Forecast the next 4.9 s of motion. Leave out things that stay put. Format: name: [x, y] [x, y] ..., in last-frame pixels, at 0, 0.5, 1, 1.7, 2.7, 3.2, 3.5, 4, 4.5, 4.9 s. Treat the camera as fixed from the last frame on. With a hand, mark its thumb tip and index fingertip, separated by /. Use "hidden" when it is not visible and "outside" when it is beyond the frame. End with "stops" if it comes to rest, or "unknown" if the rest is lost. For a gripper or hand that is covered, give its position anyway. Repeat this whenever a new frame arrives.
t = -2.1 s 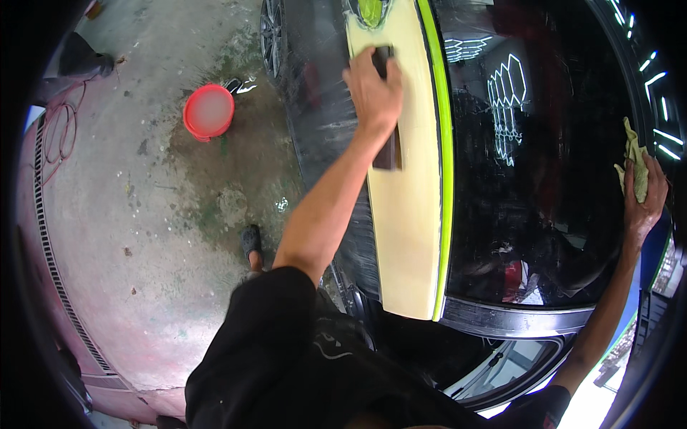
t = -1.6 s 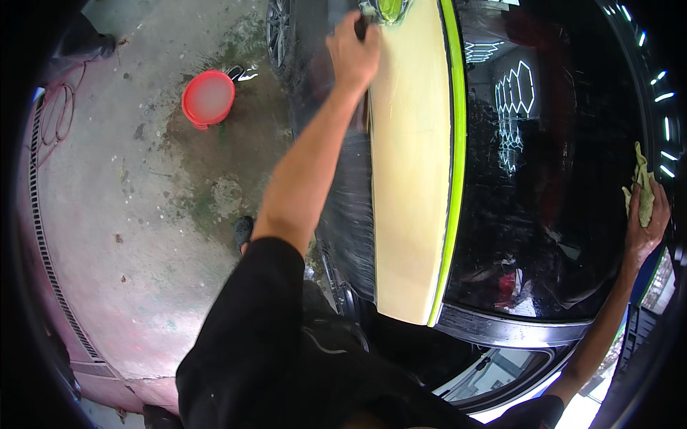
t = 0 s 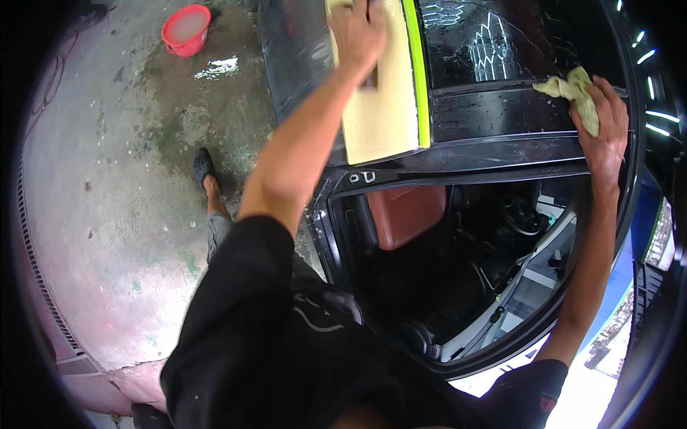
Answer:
long dark sanding block: [367, 38] [375, 49] [384, 80] [393, 92] [400, 122] [399, 105] [377, 6] [391, 69] [392, 109] [372, 2]
yellow-green cloth: [575, 94] [589, 111] [593, 111] [588, 114] [586, 119] [583, 119] [582, 112] [586, 115] [587, 114] [582, 110]
left hand: [380, 21]/outside [391, 28]/[370, 5] [392, 48]/[373, 31] [406, 63]/[394, 38] [412, 99]/[399, 73] [408, 72]/[393, 48] outside [402, 44]/[392, 27] [402, 76]/[392, 49] outside
right hand: [578, 103]/[587, 81] [581, 110]/[599, 103] [584, 111]/[603, 104] [580, 115]/[599, 109] [580, 123]/[599, 114] [577, 124]/[598, 112] [575, 120]/[595, 108] [579, 117]/[597, 106] [581, 116]/[598, 105] [569, 115]/[595, 101]

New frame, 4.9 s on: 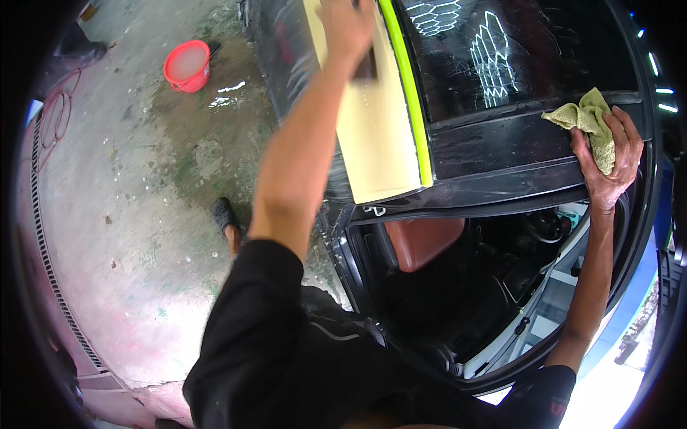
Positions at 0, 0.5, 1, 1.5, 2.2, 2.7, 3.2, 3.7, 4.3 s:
long dark sanding block: [360, 29] [379, 53] [401, 118] [401, 135] [372, 38] [369, 36] [384, 85] [387, 108] [347, 41]
yellow-green cloth: [593, 124] [484, 67] [432, 9] [600, 135] [597, 141] [594, 145] [599, 140] [598, 131] [600, 125]
left hand: [376, 3]/outside [389, 26]/[363, 8] [408, 83]/[386, 52] [410, 90]/[391, 60] [379, 11]/[357, 0] [381, 9]/[360, 0] [393, 56]/[373, 41] [401, 79]/[379, 58] [367, 9]/[351, 3]
right hand: [579, 130]/[606, 113] [482, 74]/[498, 57] [434, 12]/[446, 1] [589, 138]/[609, 127] [586, 139]/[608, 128] [585, 145]/[608, 133] [589, 137]/[610, 127] [588, 129]/[608, 119] [591, 125]/[610, 115]

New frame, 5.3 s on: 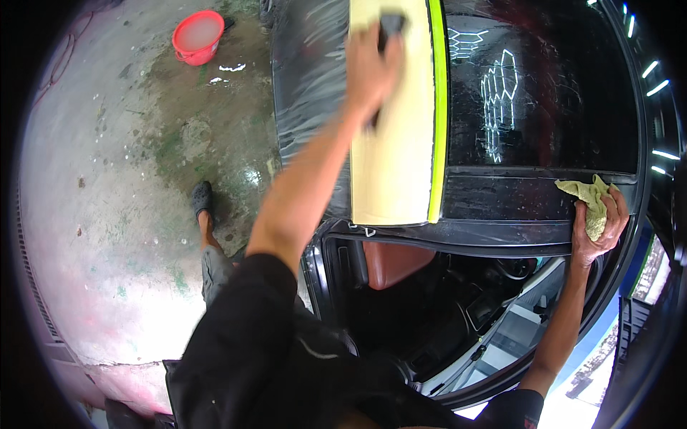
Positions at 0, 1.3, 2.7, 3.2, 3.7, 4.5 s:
long dark sanding block: [381, 71] [397, 121] [407, 138] [410, 125] [410, 122] outside
yellow-green cloth: [591, 202] [600, 186] [587, 193] [584, 202] [582, 205] [577, 210]
left hand: [398, 47]/[380, 31] [418, 101]/[404, 82] [422, 102]/[398, 82] [425, 84]/[401, 60] [427, 78]/[400, 56] outside
right hand: [584, 197]/[604, 193] [588, 180]/[608, 176] [577, 191]/[599, 185] [573, 200]/[598, 194] [571, 204]/[596, 198] [568, 211]/[594, 205]

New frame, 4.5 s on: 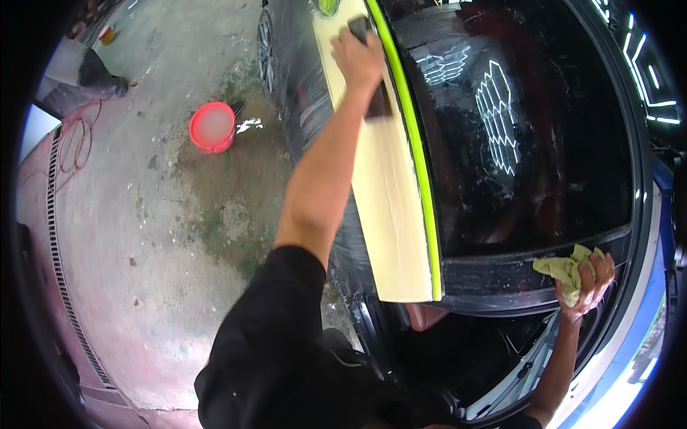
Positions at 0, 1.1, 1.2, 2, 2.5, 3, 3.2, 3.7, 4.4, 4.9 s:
long dark sanding block: [368, 66] [363, 131] [380, 169] [398, 240] [393, 208] [382, 204] [393, 255] [388, 256] [385, 251] [381, 244]
yellow-green cloth: [568, 271] [580, 253] [587, 249] [596, 230] [591, 240] [587, 241] [591, 243] [597, 236] [600, 228] [598, 233]
left hand: [376, 37]/[353, 33] [366, 78]/[346, 66] [386, 119]/[369, 106] [411, 226]/[391, 204] [399, 191]/[377, 176] [387, 186]/[368, 172] [397, 234]/[376, 216] [389, 233]/[372, 218] [389, 233]/[372, 215] [383, 224]/[367, 208]
right hand: [561, 273]/[585, 265] [574, 251]/[592, 245] [582, 244]/[597, 241] [590, 228]/[605, 224] [585, 236]/[600, 233] [584, 239]/[598, 237] [587, 240]/[599, 237] [591, 231]/[604, 228] stops

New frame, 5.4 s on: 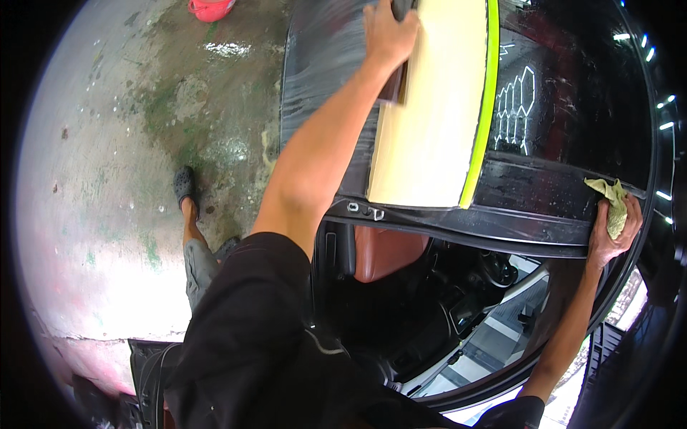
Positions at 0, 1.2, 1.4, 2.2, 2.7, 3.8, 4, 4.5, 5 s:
long dark sanding block: [397, 45] [396, 105] outside [413, 56] [409, 167] [450, 39] outside outside outside
yellow-green cloth: [613, 203] [603, 226] [604, 218] [602, 224] [607, 211] [600, 227] [597, 219] [596, 222] [596, 224]
left hand: [417, 29]/[399, 15] [418, 67]/[396, 49] outside [434, 30]/[413, 15] [432, 136]/[411, 106] [464, 20]/[449, 4] outside outside outside
right hand: [609, 202]/[624, 199] [598, 222]/[617, 219] [598, 214]/[618, 213] [597, 221]/[617, 217] [602, 205]/[620, 202] [592, 223]/[614, 219] [591, 217]/[612, 214] [591, 226]/[612, 220] [590, 229]/[611, 223]

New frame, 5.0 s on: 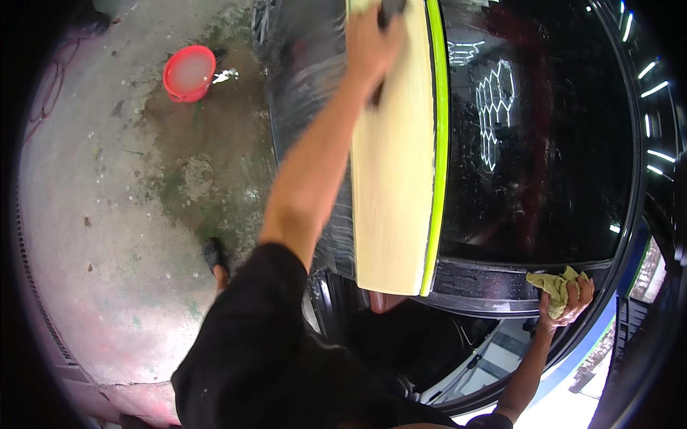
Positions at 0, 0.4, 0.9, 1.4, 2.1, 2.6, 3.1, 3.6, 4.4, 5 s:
long dark sanding block: [383, 49] [376, 37] [387, 65] [386, 78] [137, 262] [134, 347] [103, 257] [74, 251] [126, 37] [181, 35]
yellow-green cloth: [555, 289] [556, 286] [556, 288] [554, 292] [448, 95] outside [381, 192] [344, 244] [184, 60] [174, 89]
left hand: [406, 20]/[384, 3] [407, 17]/[386, 6] [408, 39]/[387, 23] [406, 58]/[384, 37] [138, 254]/[126, 239] [113, 337]/[113, 345] [82, 247]/[79, 246] [49, 249]/[57, 231] [139, 19]/[142, 13] [186, 41]/[205, 26]
right hand: [548, 293]/[572, 286] [550, 290]/[572, 285] [549, 290]/[573, 284] [549, 293]/[574, 284] [446, 103]/[454, 80] outside [382, 191]/[380, 188] [337, 244]/[346, 236] [182, 51]/[185, 54] [182, 80]/[177, 99]

